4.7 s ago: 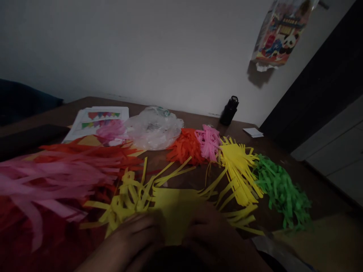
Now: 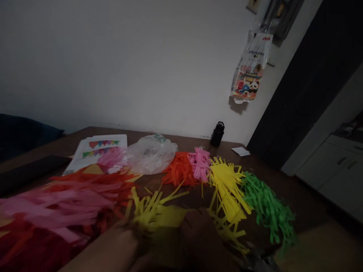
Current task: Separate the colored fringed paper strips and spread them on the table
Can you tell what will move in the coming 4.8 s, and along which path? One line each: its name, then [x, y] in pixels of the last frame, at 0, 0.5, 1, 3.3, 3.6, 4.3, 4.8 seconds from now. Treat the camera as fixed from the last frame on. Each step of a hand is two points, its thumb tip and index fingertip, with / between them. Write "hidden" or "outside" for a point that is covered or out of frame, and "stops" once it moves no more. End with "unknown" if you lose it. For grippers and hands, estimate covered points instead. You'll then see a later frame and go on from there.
yellow fringed paper sheet: [169, 230] [176, 226] [173, 231] [176, 229] [172, 228] [178, 226] [179, 226]
right hand: [183, 224]/[183, 227] [172, 239]/[175, 226] [191, 220]/[192, 225] [197, 216]/[194, 218] [179, 218]/[184, 226] [181, 224]/[185, 231] [191, 216]/[192, 220]

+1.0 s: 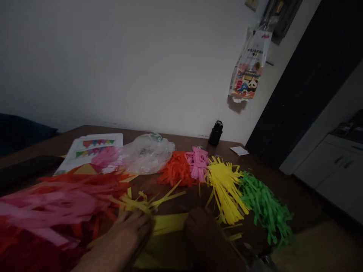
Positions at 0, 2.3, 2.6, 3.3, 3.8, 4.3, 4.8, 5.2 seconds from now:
yellow fringed paper sheet: [169, 233] [172, 230] [167, 230] [173, 228] [175, 228] [173, 226] [171, 225] [171, 221]
right hand: [188, 221]/[188, 226] [194, 216]/[191, 219] [175, 219]/[180, 228] [176, 227]/[180, 233] [188, 218]/[188, 222] [177, 220]/[179, 225] stops

